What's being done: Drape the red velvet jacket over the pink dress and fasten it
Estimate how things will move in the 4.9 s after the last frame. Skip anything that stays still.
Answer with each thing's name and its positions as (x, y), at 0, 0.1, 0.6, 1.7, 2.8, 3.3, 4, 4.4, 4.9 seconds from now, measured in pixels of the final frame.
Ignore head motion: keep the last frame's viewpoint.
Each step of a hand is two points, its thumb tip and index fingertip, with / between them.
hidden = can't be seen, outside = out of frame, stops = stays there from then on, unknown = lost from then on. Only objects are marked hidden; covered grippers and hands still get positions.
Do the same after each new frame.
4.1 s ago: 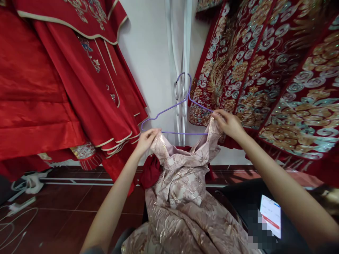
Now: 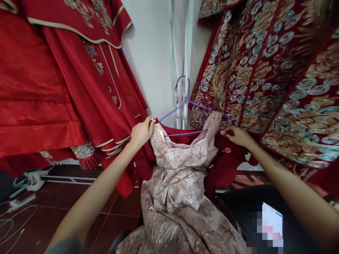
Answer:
left hand: (154, 122)/(152, 123) (155, 120)/(152, 124) (155, 114)/(151, 125) (163, 123)/(161, 127) (183, 142)/(186, 139) (188, 139)/(186, 139) (187, 139)/(187, 141) (183, 142)/(185, 140) (177, 152)/(183, 153)
right hand: (226, 135)/(224, 133) (223, 137)/(224, 133) (233, 121)/(229, 121) (206, 141)/(201, 122) (192, 138)/(187, 136) (191, 139)/(189, 136) (189, 140)/(190, 130) (186, 160)/(196, 145) (195, 163)/(195, 159)

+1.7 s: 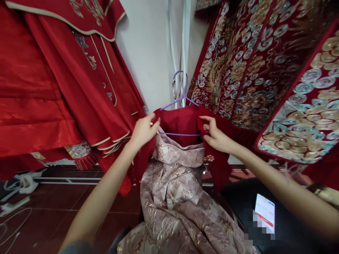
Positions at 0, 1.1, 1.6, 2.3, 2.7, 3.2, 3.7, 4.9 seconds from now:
red velvet jacket: (183, 133) (183, 141) (183, 142) (184, 142) (184, 143) (183, 143) stops
left hand: (161, 120)/(158, 124) (181, 139)/(184, 135) (186, 135)/(184, 135) (185, 135)/(185, 137) (181, 138)/(184, 136) (175, 148)/(182, 149) (170, 150)/(167, 152) (165, 150)/(164, 148)
right hand: (203, 136)/(199, 118) (190, 134)/(185, 132) (189, 135)/(187, 132) (187, 136)/(188, 126) (184, 156)/(194, 141) (194, 159)/(193, 155) (176, 159)/(177, 156) (169, 148)/(170, 146)

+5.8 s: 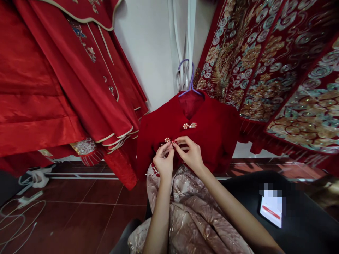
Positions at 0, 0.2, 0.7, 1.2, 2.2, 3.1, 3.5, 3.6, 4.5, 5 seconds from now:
left hand: (172, 146)/(170, 142) (171, 147)/(170, 142) (170, 148)/(169, 144) (172, 170)/(170, 160) (166, 162)/(158, 154) (169, 162)/(169, 161) (170, 161)/(169, 160) (171, 162)/(170, 160) (166, 162)/(166, 158) (170, 163)/(170, 160)
right hand: (176, 145)/(175, 142) (176, 145)/(176, 142) (178, 143)/(177, 140) (184, 165)/(184, 160) (183, 166)/(182, 163) (178, 166)/(178, 164) (176, 161)/(174, 159) (175, 161)/(174, 159) (179, 158)/(177, 158) (179, 160)/(178, 159)

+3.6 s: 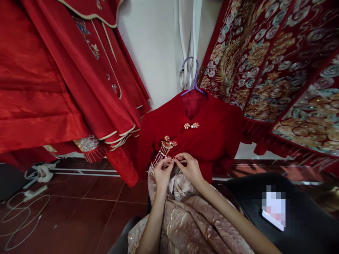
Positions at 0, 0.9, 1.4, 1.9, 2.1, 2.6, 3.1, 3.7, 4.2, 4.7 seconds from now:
left hand: (173, 161)/(171, 159) (167, 161)/(167, 157) (171, 162)/(172, 159) (173, 162)/(172, 161) (173, 161)/(172, 162) (170, 146)/(170, 144) (172, 142)/(172, 141) (195, 130)/(195, 126) (195, 127)/(197, 129) (174, 124)/(178, 113)
right hand: (177, 160)/(175, 158) (180, 157)/(179, 157) (181, 160)/(180, 158) (177, 161)/(180, 162) (177, 162)/(180, 163) (187, 173)/(191, 171) (189, 174)/(192, 173) (203, 183)/(204, 178) (208, 172)/(208, 170) (196, 118)/(211, 100)

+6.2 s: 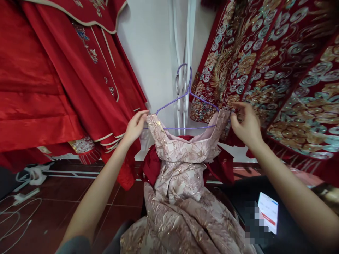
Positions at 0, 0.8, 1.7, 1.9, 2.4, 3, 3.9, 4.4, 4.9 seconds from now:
red velvet jacket: (185, 161) (185, 161) (185, 161) (185, 161) (185, 161) (185, 161) (185, 161) (150, 165) (181, 153)
left hand: (146, 117)/(149, 113) (143, 121)/(143, 123) (161, 119)/(164, 125) (159, 118)/(160, 124) (162, 119)/(162, 126) (134, 128)/(137, 134) (147, 128)/(148, 132) (152, 151)/(153, 149) (156, 141)/(156, 142)
right hand: (232, 115)/(233, 105) (237, 113)/(235, 113) (233, 141)/(232, 141) (246, 132)/(245, 134) (228, 108)/(225, 109) (217, 106)/(213, 109) (229, 120)/(219, 124) unknown

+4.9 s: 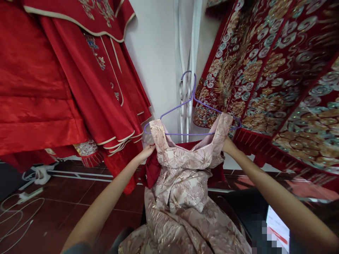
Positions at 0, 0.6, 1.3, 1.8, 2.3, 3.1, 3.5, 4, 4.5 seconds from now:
red velvet jacket: (184, 159) (188, 144) (193, 135) (190, 137) (189, 138) (189, 144) (190, 144) (190, 146) (189, 147)
left hand: (159, 145)/(158, 147) (151, 115)/(151, 120) (145, 112)/(143, 113) (157, 134)/(156, 129) (154, 129)/(148, 133) (182, 141)/(175, 137) (186, 135)/(183, 133) (183, 138)/(185, 134) (189, 139)/(186, 139)

